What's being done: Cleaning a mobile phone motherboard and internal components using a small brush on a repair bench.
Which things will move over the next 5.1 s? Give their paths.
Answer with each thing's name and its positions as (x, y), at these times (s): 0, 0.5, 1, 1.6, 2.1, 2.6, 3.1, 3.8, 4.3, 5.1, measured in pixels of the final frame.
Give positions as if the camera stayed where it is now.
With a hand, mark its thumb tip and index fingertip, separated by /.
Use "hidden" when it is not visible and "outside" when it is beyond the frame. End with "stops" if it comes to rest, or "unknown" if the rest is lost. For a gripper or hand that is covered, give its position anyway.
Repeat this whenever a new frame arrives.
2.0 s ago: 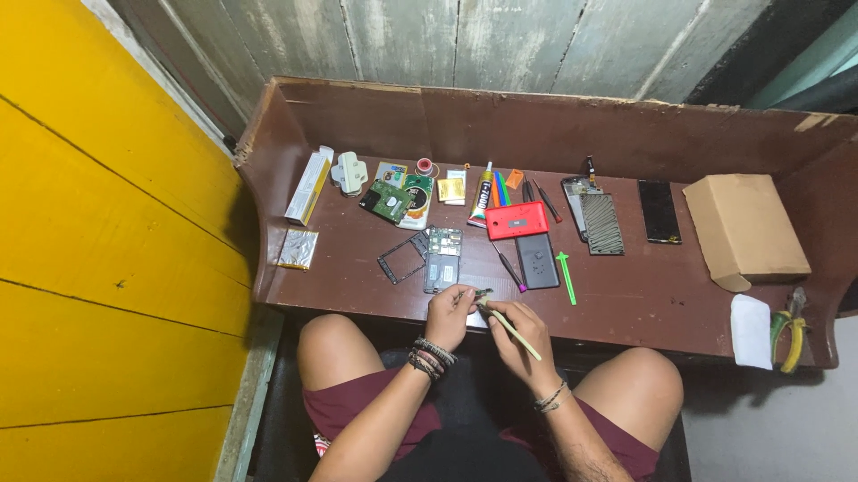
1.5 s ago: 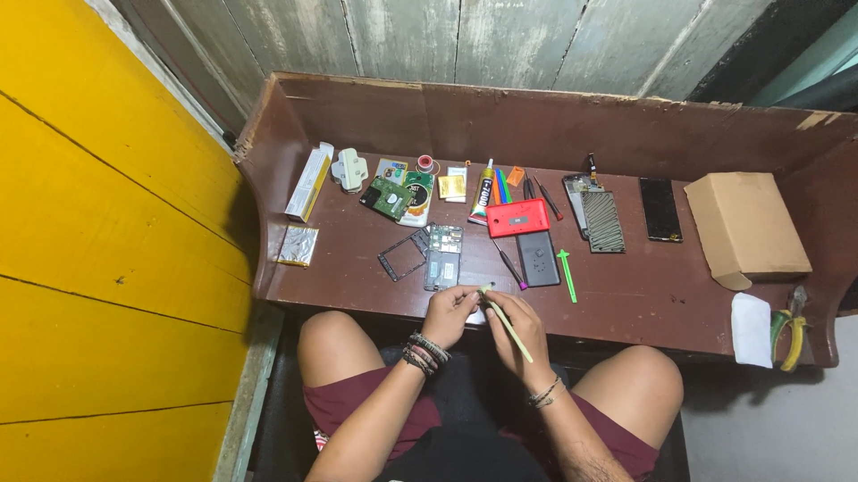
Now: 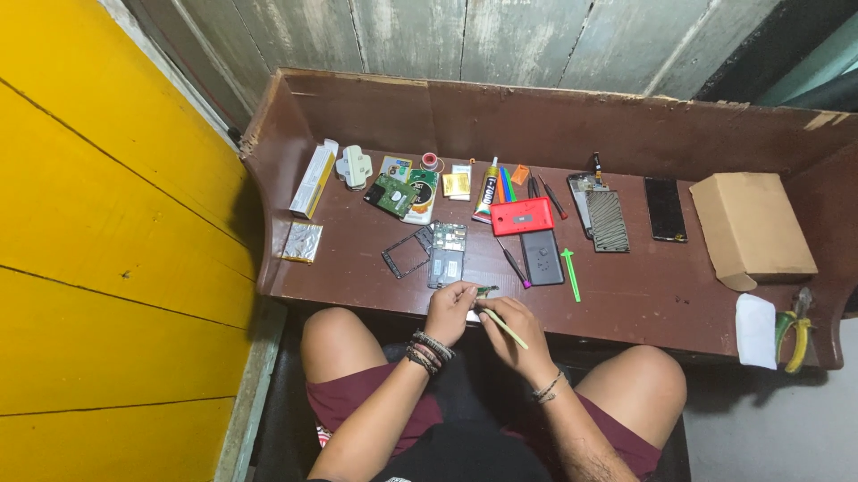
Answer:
pale green small brush: (503, 325) (531, 313) (532, 320) (539, 315) (531, 317) (525, 319) (529, 313) (525, 316) stops
small narrow circuit board: (485, 291) (488, 304) (483, 303) (476, 301) (482, 311) (482, 314) (485, 310) (483, 305) stops
left hand: (472, 290)/(481, 288) (475, 299)/(488, 298) (477, 301)/(488, 295) (473, 298)/(481, 300) (481, 309)/(490, 309) (479, 308)/(488, 303) (481, 306)/(490, 300) (480, 302)/(485, 300) (477, 298)/(479, 297) (477, 298)/(477, 298)
right hand: (483, 314)/(476, 305) (503, 301)/(492, 309) (495, 309)/(491, 320) (500, 304)/(499, 293) (495, 306)/(489, 292) (493, 308)/(487, 299) (506, 304)/(498, 294) (501, 310)/(494, 301) (497, 312)/(490, 305) (505, 306)/(499, 299)

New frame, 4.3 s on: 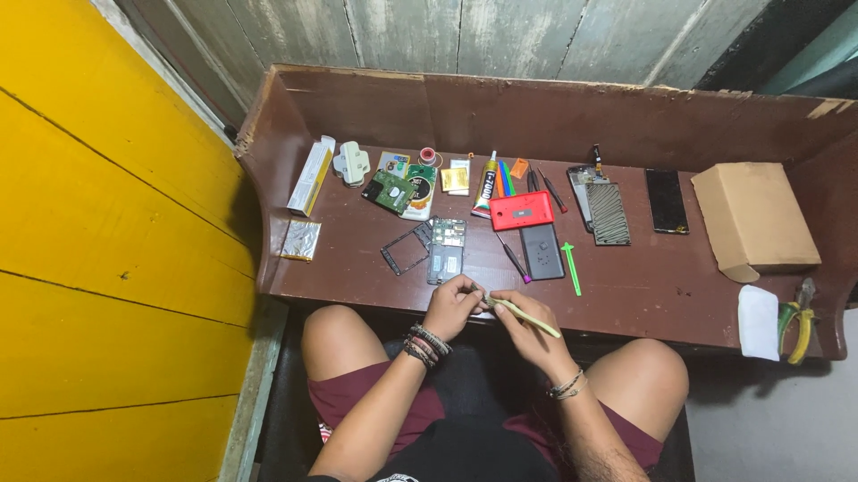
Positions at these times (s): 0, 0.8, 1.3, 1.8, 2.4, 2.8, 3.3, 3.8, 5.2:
pale green small brush: (524, 316) (528, 314) (529, 310) (526, 323) (524, 334) (530, 331) (535, 329) (536, 332) (525, 332)
small narrow circuit board: (483, 296) (483, 296) (483, 298) (488, 311) (486, 317) (482, 312) (472, 297) (469, 293) (474, 299)
left hand: (479, 293)/(481, 292) (479, 292)/(479, 293) (479, 292)/(480, 290) (481, 301)/(488, 305) (475, 316)/(489, 318) (473, 310)/(483, 309) (464, 303)/(474, 296) stops
right hand: (499, 307)/(492, 299) (507, 301)/(500, 293) (504, 312)/(498, 304) (501, 312)/(500, 314) (498, 315)/(496, 317) (501, 317)/(498, 309) (503, 314)/(499, 306) (501, 314)/(494, 306) (492, 312)/(489, 304)

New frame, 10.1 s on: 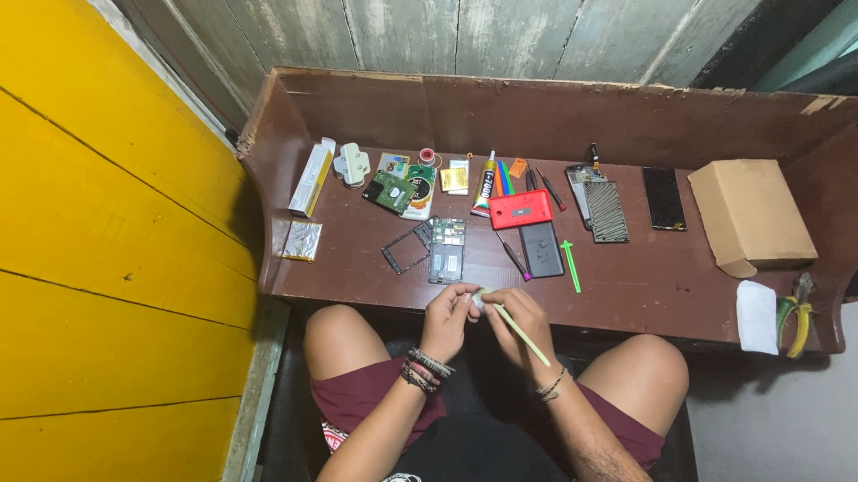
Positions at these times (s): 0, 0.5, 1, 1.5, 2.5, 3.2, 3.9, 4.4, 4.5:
pale green small brush: (515, 327) (537, 320) (531, 326) (520, 328) (530, 327) (539, 321) (542, 322) (528, 324) (530, 322)
small narrow circuit board: (476, 295) (480, 284) (483, 286) (478, 296) (482, 310) (489, 313) (472, 299) (466, 295) (461, 295)
left hand: (467, 297)/(478, 290) (469, 287)/(481, 281) (474, 289)/(485, 283) (471, 296)/(482, 290) (479, 309)/(488, 303) (478, 316)/(485, 313) (474, 310)/(475, 310) (471, 304)/(470, 308) (466, 302)/(467, 304)
right hand: (487, 306)/(483, 300) (506, 297)/(502, 291) (499, 300)/(495, 294) (486, 306)/(485, 299) (496, 310)/(490, 308) (503, 307)/(498, 309) (503, 304)/(497, 296) (490, 310)/(484, 306) (495, 305)/(490, 301)

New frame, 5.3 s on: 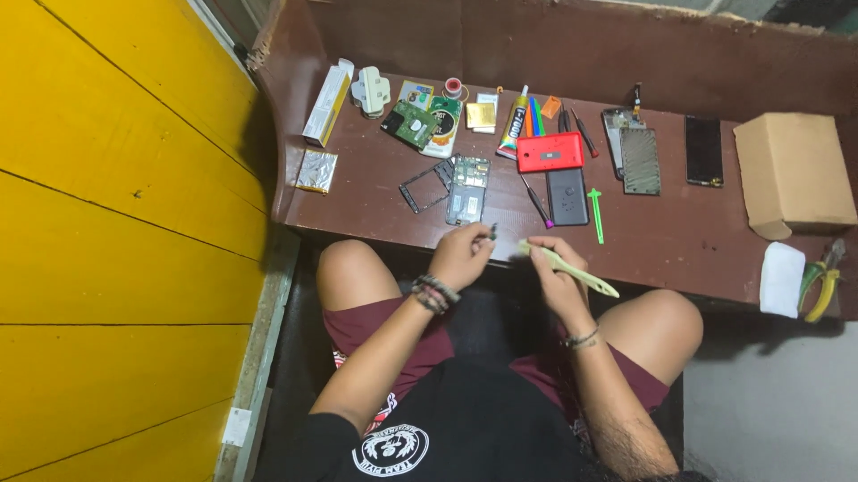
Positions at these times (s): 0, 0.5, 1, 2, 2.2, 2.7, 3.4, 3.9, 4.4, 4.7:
pale green small brush: (568, 268) (579, 266) (584, 266) (581, 258) (562, 228) (492, 179) (487, 139) stops
small narrow circuit board: (492, 233) (513, 217) (514, 216) (514, 216) (514, 216) hidden hidden hidden hidden hidden
opened phone body with motherboard: (468, 190) (468, 190) (474, 194) (472, 183) (461, 155) (462, 115) (490, 120) (533, 155) (533, 161) (531, 164)
left hand: (492, 246)/(489, 237) (509, 219)/(511, 211) (482, 201)/(460, 177) (478, 180)/(456, 156) (459, 152)/(454, 140) (458, 112)/(443, 91) (483, 118)/(484, 101) (530, 163)/(528, 141) (522, 151)/(530, 155) (521, 150)/(524, 159)
right hand: (534, 251)/(528, 242) (544, 246)/(537, 241) (547, 244)/(541, 240) (541, 247)/(549, 237) (523, 238)/(526, 227) (501, 210)/(498, 190) (534, 169)/(533, 148) (543, 146)/(548, 137) (537, 149)/(543, 145) (534, 152)/(540, 152)

